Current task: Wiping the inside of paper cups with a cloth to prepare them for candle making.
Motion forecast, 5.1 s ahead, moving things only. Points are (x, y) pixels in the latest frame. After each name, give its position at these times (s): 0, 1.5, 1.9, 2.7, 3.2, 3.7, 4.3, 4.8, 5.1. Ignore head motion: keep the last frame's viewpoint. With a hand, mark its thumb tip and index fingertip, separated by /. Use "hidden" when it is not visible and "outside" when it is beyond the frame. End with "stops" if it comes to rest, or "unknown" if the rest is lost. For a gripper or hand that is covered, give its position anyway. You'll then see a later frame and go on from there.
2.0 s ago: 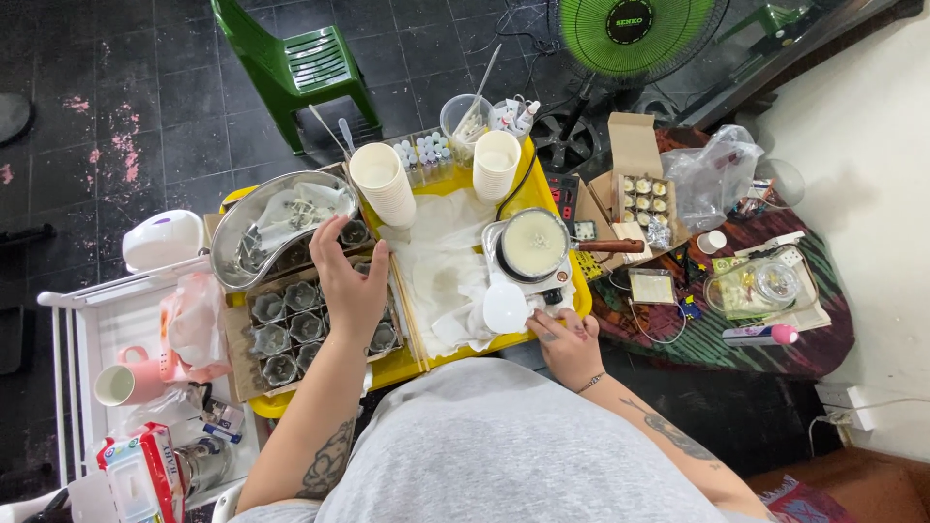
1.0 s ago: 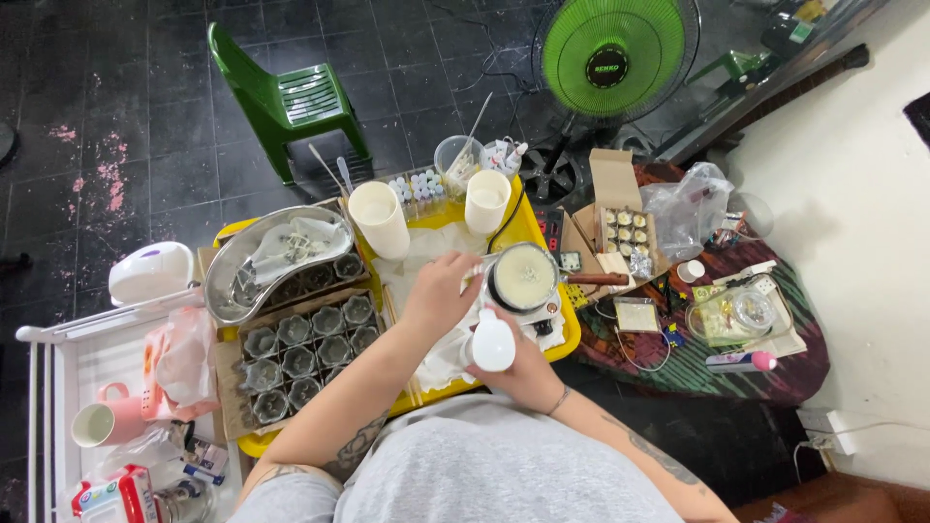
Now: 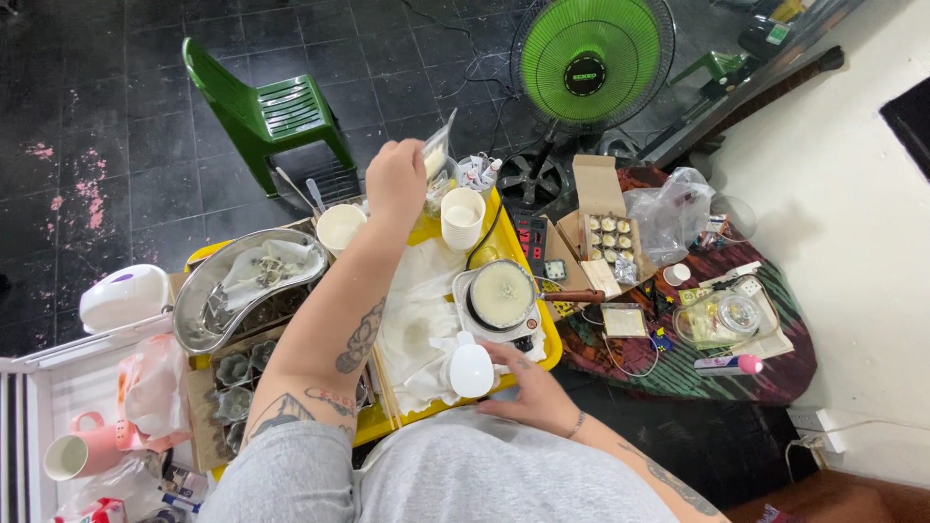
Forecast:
small clear zip bag: (434, 157) (324, 361) (313, 364) (222, 400) (261, 415) (284, 428) (265, 457) (273, 462) (263, 472)
white paper cup: (462, 209) (442, 220) (430, 199) (304, 438) (315, 412) (148, 512) stops
left hand: (418, 153)/(421, 147) (290, 334)/(305, 322) (283, 338)/(298, 326) (197, 359)/(218, 348) (258, 364)/(275, 357) (317, 382)/(320, 362) (304, 389)/(296, 357) (320, 412)/(314, 368) (315, 406)/(285, 362)
right hand: (479, 410)/(483, 343) (458, 234)/(467, 233) (462, 215)/(465, 216) (369, 431)/(378, 424) (382, 402)/(381, 384) (350, 397)/(351, 375) (336, 420)/(330, 403) (340, 441)/(339, 442) (336, 437)/(339, 441)

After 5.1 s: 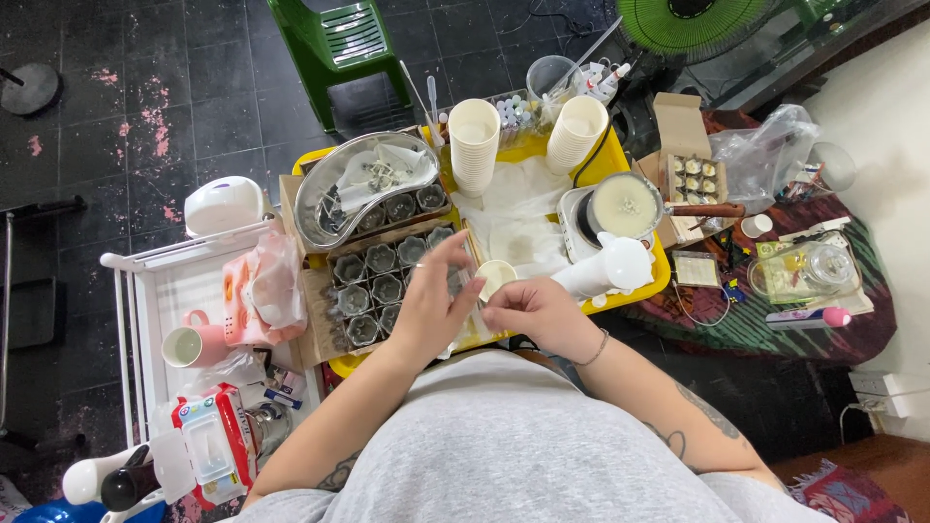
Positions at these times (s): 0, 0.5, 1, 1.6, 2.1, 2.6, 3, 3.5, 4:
small clear zip bag: (471, 320) (481, 300) (489, 292) (491, 297) (489, 293) (487, 289) (485, 283) (476, 271) (463, 269)
left hand: (482, 283)/(461, 235) (484, 291)/(471, 295) (488, 287)/(491, 292) (495, 298)/(484, 305) (488, 284)/(484, 291) (486, 282)/(477, 288) (480, 283)/(468, 289) (471, 287)/(459, 294) (436, 246)/(495, 261)
right hand: (487, 320)/(486, 326) (490, 305)/(486, 295) (496, 301)/(494, 296) (493, 295)/(499, 298) (494, 286)/(500, 286) (490, 290)/(497, 288) (496, 275)/(498, 281) (491, 278)/(493, 271) (482, 279)/(480, 266)

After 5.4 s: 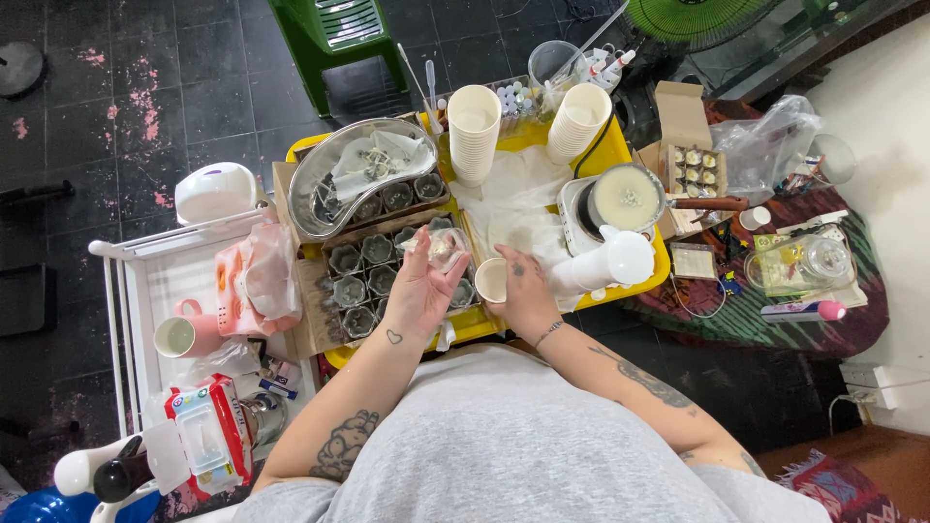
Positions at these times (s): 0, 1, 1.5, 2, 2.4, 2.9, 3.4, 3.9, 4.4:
small clear zip bag: (445, 250) (474, 259) (480, 268) (466, 261) (453, 242) (448, 240) (440, 240) (438, 235) (448, 239)
white paper cup: (493, 279) (504, 271) (506, 278) (496, 276) (499, 277) (497, 279) (517, 310) (728, 178) (642, 78)
left hand: (420, 236)/(430, 229) (507, 289)/(474, 227) (503, 298)/(503, 250) (493, 286)/(472, 221) (477, 253)/(431, 191) (439, 224)/(435, 195) (410, 218)/(428, 209) (412, 215)/(431, 206) (420, 221)/(436, 211)
right hand: (488, 298)/(496, 245) (477, 293)/(523, 237) (482, 295)/(524, 242) (474, 302)/(517, 247) (473, 304)/(518, 249) (471, 308)/(520, 248) (497, 347)/(494, 266) (655, 261)/(655, 145) (591, 148)/(581, 86)

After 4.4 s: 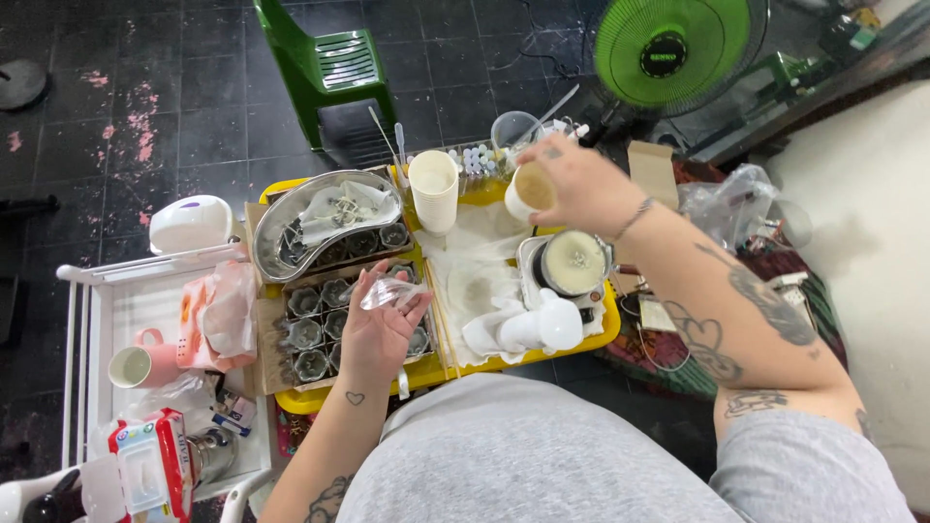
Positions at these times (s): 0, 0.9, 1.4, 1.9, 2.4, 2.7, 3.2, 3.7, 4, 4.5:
small clear zip bag: (391, 295) (387, 323) (397, 315) (396, 317) (394, 315) (390, 313) (413, 301) (391, 375) (371, 415) (351, 436)
white paper cup: (530, 190) (506, 117) (510, 123) (510, 132) stops
left hand: (362, 277)/(383, 266) (355, 311)/(374, 295) (366, 302)/(382, 287) (366, 303)/(382, 288) (365, 302)/(381, 286) (358, 302)/(383, 283) (378, 292)/(419, 275) (402, 412)/(360, 348) (358, 436)/(360, 428) (329, 478)/(331, 436)
right hand: (531, 219)/(523, 162) (515, 148)/(498, 96) (517, 155)/(506, 101) (519, 167)/(503, 116) (514, 172)/(494, 109) (506, 136)/(513, 58) (466, 312)/(409, 248) (409, 374)/(423, 353) (375, 421)/(389, 408) (363, 439)/(369, 427)

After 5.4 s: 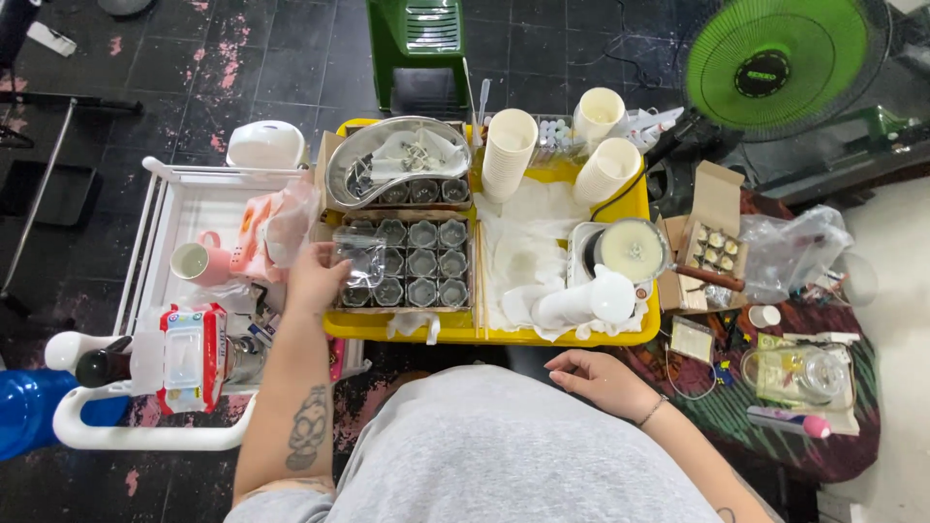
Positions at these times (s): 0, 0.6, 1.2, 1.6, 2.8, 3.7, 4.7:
small clear zip bag: (359, 257) (383, 257) stops
white paper cup: (616, 160) (616, 160) (616, 160) (616, 160) (616, 160) (635, 155) (593, 218)
white tissue cloth: (291, 225) (291, 225) (291, 225) (297, 210) (633, 377) (655, 342) (591, 331)
left hand: (349, 262)/(337, 246) (375, 209)/(366, 206) (385, 201)/(380, 194) (284, 232)/(278, 232) (590, 212)/(598, 201) (624, 184)/(622, 176) (570, 247)/(588, 207)
right hand: (556, 377)/(549, 370) (565, 377)/(589, 389) (542, 359)/(544, 371) (518, 338)/(515, 340) (639, 396)/(636, 378) (652, 356)/(658, 347) (566, 309)/(590, 257)

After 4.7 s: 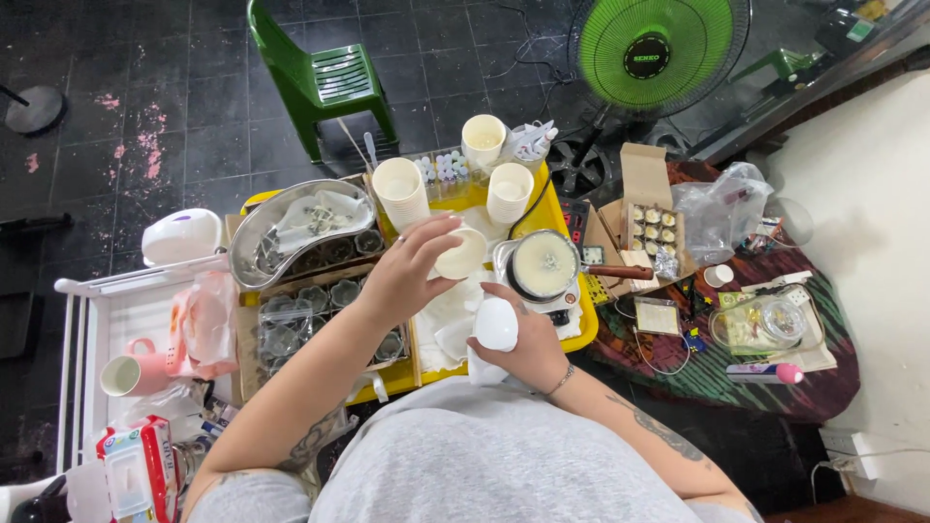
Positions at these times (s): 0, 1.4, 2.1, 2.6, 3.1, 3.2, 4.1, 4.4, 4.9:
white paper cup: (459, 253) (469, 268) (431, 323) (394, 354) (374, 319) (385, 326) (403, 327) (408, 328) (399, 318)
white tissue cloth: (487, 366) (496, 364) (598, 386) (415, 367) (389, 345) (397, 347) (407, 369) (407, 343) (400, 352)
left hand: (460, 280)/(458, 240) (474, 298)/(467, 237) (448, 361)/(409, 254) (434, 388)/(410, 302) (370, 313)/(376, 291) (384, 318)/(393, 299) (391, 306)/(402, 299) (394, 305)/(410, 299) (378, 299)/(390, 293)
right hand: (470, 344)/(484, 285) (480, 351)/(495, 292) (615, 389)/(602, 349) (432, 368)/(425, 351) (410, 415)/(402, 368) (426, 386)/(416, 359) (401, 392)/(415, 344) (420, 357)/(419, 343) (411, 388)/(396, 340)

